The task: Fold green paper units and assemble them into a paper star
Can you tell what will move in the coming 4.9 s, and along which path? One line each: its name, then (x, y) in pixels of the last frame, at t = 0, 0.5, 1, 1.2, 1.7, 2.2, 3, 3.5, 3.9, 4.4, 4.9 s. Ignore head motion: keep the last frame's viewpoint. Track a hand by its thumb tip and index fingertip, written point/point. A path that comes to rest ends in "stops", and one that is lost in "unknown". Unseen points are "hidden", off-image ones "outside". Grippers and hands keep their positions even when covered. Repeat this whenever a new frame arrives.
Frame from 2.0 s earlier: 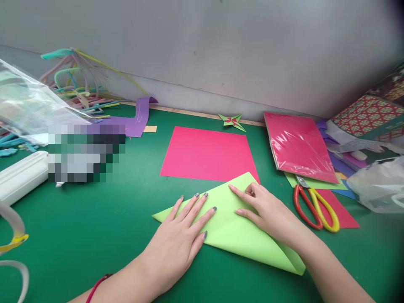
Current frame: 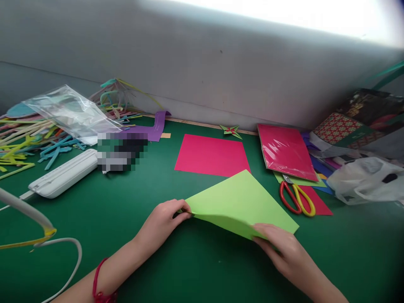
left hand: (189, 212)/(190, 215) (208, 220)/(212, 202) unknown
right hand: (259, 240)/(250, 236) (247, 214)/(259, 223) (247, 211)/(259, 218) (247, 210)/(259, 217) (239, 188)/(245, 198) (234, 184)/(240, 192) (234, 184)/(241, 192) (234, 186)/(235, 184) (227, 186)/(228, 185) stops

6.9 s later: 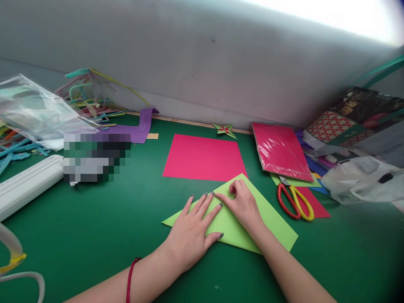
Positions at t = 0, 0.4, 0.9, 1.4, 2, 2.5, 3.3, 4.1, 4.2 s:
right hand: (219, 193)/(232, 195) (222, 192)/(234, 196) (223, 191)/(233, 197) (223, 191)/(232, 197) (226, 190)/(230, 198) stops

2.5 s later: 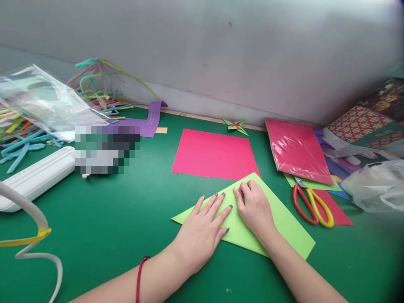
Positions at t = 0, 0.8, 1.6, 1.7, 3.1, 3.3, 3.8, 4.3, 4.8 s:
left hand: (230, 230)/(234, 208) (188, 237)/(177, 200) (230, 245)/(237, 217) (229, 244)/(238, 217) (223, 230)/(230, 208) (214, 228)/(219, 204) (166, 213)/(171, 201) (179, 215)/(180, 223) (178, 215)/(179, 217)

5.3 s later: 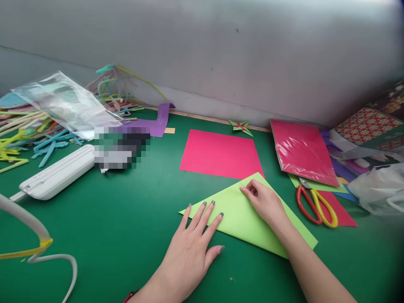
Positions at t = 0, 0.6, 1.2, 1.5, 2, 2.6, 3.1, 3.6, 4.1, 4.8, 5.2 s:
light green paper sheet: (246, 216) (247, 216) (247, 216) (247, 215) (248, 214) (247, 216) (247, 216) (249, 214) (248, 214) (255, 220) (254, 216)
left hand: (223, 246)/(225, 216) (223, 249)/(223, 214) (212, 232)/(202, 196) (223, 217)/(227, 195) (220, 216)/(225, 195) (223, 219)/(229, 199) (223, 219)/(228, 199) (201, 217)/(191, 189) (234, 212)/(236, 192) stops
right hand: (243, 188)/(250, 195) (243, 188)/(251, 195) (244, 189)/(250, 195) (243, 188)/(250, 195) (244, 186)/(251, 194) (243, 186)/(250, 194) (242, 186)/(250, 194) (243, 186)/(250, 194) (244, 186)/(250, 194) (232, 213)/(242, 191) (269, 207)/(278, 189)

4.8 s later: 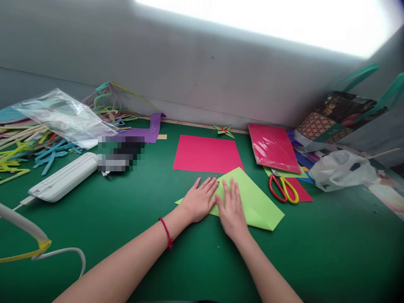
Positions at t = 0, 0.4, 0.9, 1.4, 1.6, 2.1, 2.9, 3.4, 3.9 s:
light green paper sheet: (235, 202) (234, 199) (233, 200) (234, 201) (233, 201) (232, 202) (232, 204) (236, 190) (228, 204)
left hand: (217, 200)/(221, 184) (220, 200)/(221, 184) (213, 191)/(211, 176) (180, 184)/(180, 169) (203, 189)/(205, 174) (219, 202)/(216, 185) (214, 193)/(214, 176) (195, 166)/(197, 162) (198, 170)/(202, 170)
right hand: (217, 198)/(225, 181) (243, 190)/(250, 176) (226, 177)/(227, 166) (230, 182)/(226, 167) (230, 184)/(226, 167) (237, 194)/(231, 182) (225, 182)/(228, 183) (237, 168)/(234, 166) (239, 170)/(236, 165)

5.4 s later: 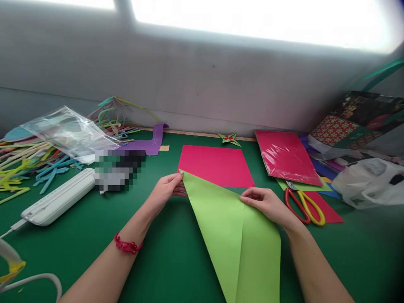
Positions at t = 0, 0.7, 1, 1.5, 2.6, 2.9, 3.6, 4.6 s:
light green paper sheet: (237, 240) (234, 239) (233, 239) (228, 223) (226, 216) (223, 217) (212, 189) (214, 196)
red and yellow scissors: (301, 203) (301, 203) (301, 203) (301, 203) (301, 203) (301, 203) hidden (259, 179)
left hand: (186, 174)/(193, 177) (185, 173)/(191, 168) (181, 171)/(191, 172) (206, 203)/(211, 201) (208, 201)/(212, 201) (206, 200)/(208, 202) (196, 185)/(197, 183) (197, 188)/(198, 189)
right hand: (243, 199)/(242, 202) (242, 199)/(240, 202) (240, 200)/(239, 203) (242, 190)/(240, 191) (247, 185)/(245, 187) (263, 182)/(257, 180) unknown

